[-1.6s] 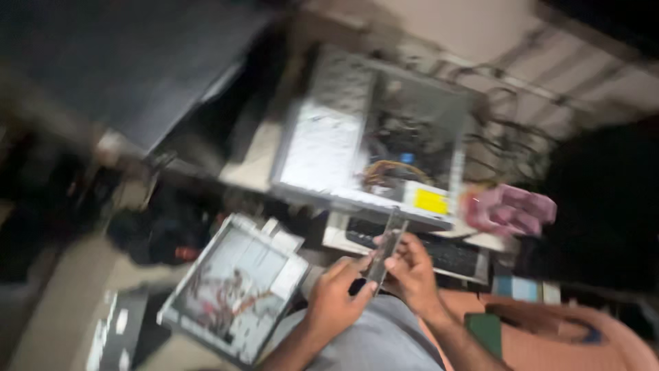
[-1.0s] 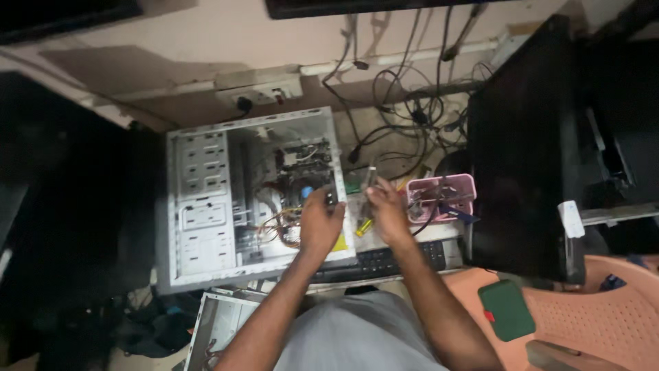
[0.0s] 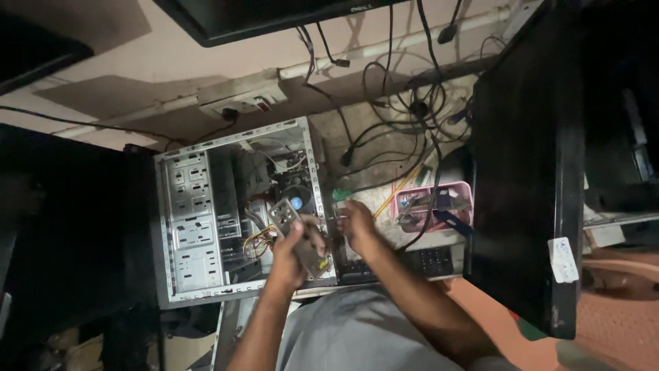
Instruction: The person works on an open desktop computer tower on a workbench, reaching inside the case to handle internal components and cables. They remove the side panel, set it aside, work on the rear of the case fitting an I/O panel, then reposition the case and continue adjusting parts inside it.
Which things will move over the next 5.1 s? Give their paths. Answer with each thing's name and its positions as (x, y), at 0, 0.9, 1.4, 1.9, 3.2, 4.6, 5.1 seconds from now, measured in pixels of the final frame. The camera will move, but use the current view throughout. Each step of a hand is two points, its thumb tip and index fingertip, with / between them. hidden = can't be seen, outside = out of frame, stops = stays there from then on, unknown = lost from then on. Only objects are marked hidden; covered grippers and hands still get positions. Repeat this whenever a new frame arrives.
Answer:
open grey computer tower case: (245, 214) (245, 214) (245, 214) (245, 214) (245, 214) (248, 214) (256, 222)
silver metal I/O shield plate: (299, 237) (308, 234) (303, 235) (301, 236) (332, 237) (347, 206) (322, 211)
yellow-handled screwdriver: (381, 208) (390, 209) (375, 224) stops
green-handled screwdriver: (343, 194) (343, 196) (356, 195) (370, 195) (370, 195) hidden hidden
left hand: (298, 224)/(315, 224) (303, 222)/(323, 218) (297, 223)/(317, 218) (292, 222)/(311, 219) (318, 215)/(338, 196) (279, 223)/(274, 191) (246, 239)/(244, 198)
right hand: (347, 198)/(344, 197) (359, 183)/(354, 191) (359, 178)/(360, 178) (338, 161)/(344, 168) (333, 250)/(337, 219) (347, 204)/(352, 180) (315, 210)/(326, 168)

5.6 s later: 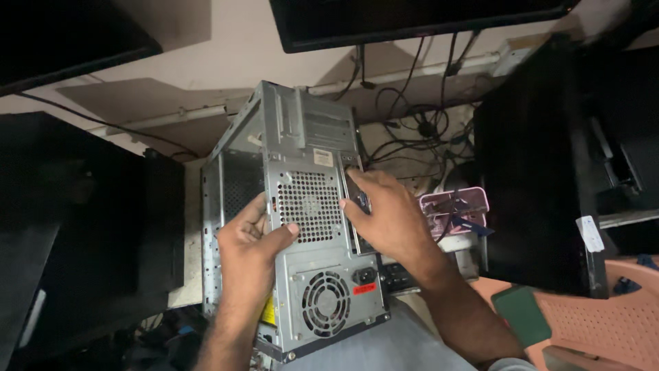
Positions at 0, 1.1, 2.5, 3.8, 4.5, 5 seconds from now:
open grey computer tower case: (297, 216) (281, 220) (277, 222) stops
silver metal I/O shield plate: (359, 206) (344, 203) (341, 203) (343, 200) (337, 203) (349, 202)
left hand: (293, 229)/(291, 190) (261, 231)/(260, 189) (254, 232)/(255, 190) (254, 232)/(256, 190) (253, 234)/(254, 192) (261, 234)/(260, 192)
right hand: (343, 201)/(352, 168) (343, 183)/(339, 166) (345, 183)/(338, 171) (346, 180)/(342, 166) (339, 184)/(335, 157) (351, 181)/(345, 152)

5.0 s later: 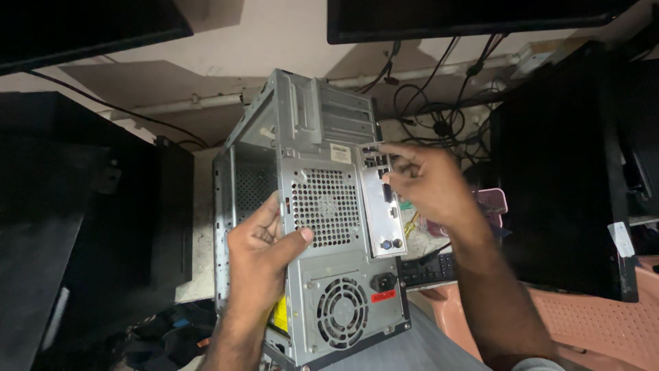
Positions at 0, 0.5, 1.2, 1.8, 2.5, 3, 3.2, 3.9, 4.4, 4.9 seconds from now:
open grey computer tower case: (313, 218) (312, 219) (311, 217) (312, 215) (312, 214) (314, 216) (314, 215) (316, 215) (336, 213) (337, 212)
right hand: (385, 179)/(380, 149) (388, 177)/(380, 150) (388, 179)/(382, 154) (386, 180)/(381, 154) (388, 179)/(380, 156) (385, 175)/(375, 154) (382, 179)/(374, 155) (371, 188)/(367, 159) (395, 252)/(375, 166) (389, 253)/(372, 165)

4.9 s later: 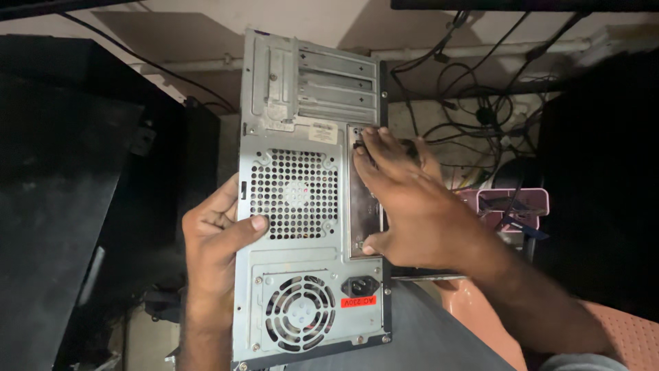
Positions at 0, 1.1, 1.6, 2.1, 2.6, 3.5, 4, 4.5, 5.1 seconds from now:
silver metal I/O shield plate: (367, 192) (364, 198) (360, 198) (360, 201) (361, 194) (442, 143) (340, 238) (312, 258) (207, 182)
left hand: (265, 219)/(268, 166) (257, 227)/(262, 175) (253, 226)/(257, 176) (249, 228)/(257, 180) (252, 223)/(257, 169) (259, 212)/(264, 161) (249, 209)/(226, 147) (295, 245)/(282, 224) (208, 163)/(215, 161)
right hand: (370, 251)/(362, 150) (377, 259)/(370, 151) (383, 208)/(378, 187) (380, 212)/(369, 196) (382, 215)/(379, 200) (445, 161)/(454, 155) (354, 254)/(363, 253) (332, 281)/(335, 280) (374, 256)/(382, 243)

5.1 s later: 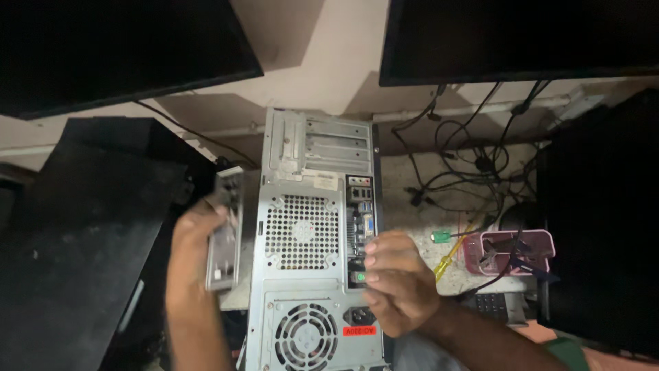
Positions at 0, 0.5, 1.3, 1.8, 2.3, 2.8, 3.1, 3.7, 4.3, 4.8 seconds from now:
silver metal I/O shield plate: (226, 229) (247, 265) (238, 265) (295, 240) (350, 216) (351, 221) (351, 216) (359, 210) (362, 227) (364, 231)
left hand: (228, 212)/(233, 210) (282, 227)/(290, 213) (265, 240)/(279, 230) (298, 224)/(308, 210) (306, 220)/(317, 209) (307, 225)/(315, 208) (298, 226)/(305, 207) (292, 236)/(302, 226) (295, 235)/(303, 225) (302, 238)/(308, 224)
right hand: (368, 292)/(373, 278) (368, 272)/(370, 260) (367, 264)/(365, 253) (366, 261)/(363, 250) (364, 220)/(366, 206) (353, 214)/(365, 214) (364, 206)/(372, 215) (378, 161)/(377, 158) (374, 168)/(372, 166) (378, 174)/(374, 172)

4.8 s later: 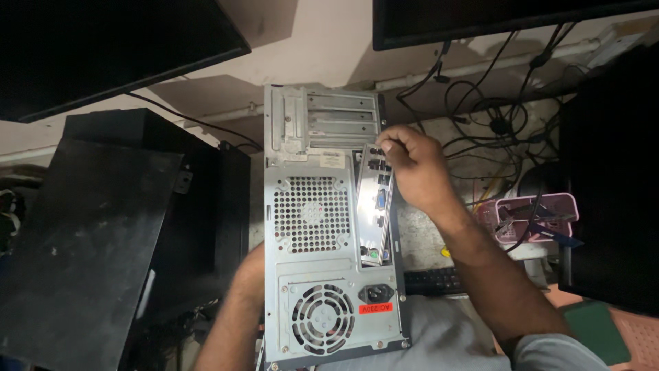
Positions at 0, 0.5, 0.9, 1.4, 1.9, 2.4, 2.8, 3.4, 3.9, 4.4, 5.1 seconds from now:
silver metal I/O shield plate: (375, 205) (380, 204) (376, 204) (378, 208) (378, 211) (378, 212) (391, 199) (384, 206) (381, 193) (376, 190) (386, 188)
left hand: (314, 216)/(319, 202) (308, 241)/(315, 220) (310, 243)/(319, 235) (310, 233)/(323, 231) (315, 210)/(332, 210) (294, 229)/(314, 229) (295, 226)/(316, 226) (300, 219)/(319, 223) (292, 181)/(294, 164) (351, 188)/(339, 143) (363, 188)/(350, 143)
right hand: (386, 145)/(382, 144) (388, 142)/(384, 142) (378, 148)/(377, 144) (373, 154)/(372, 146) (370, 155)/(370, 149) (370, 157)/(370, 150) (386, 138)/(384, 137) (373, 153)/(372, 146) (378, 151)/(371, 134) (369, 144)/(363, 131) (379, 142)/(379, 124)

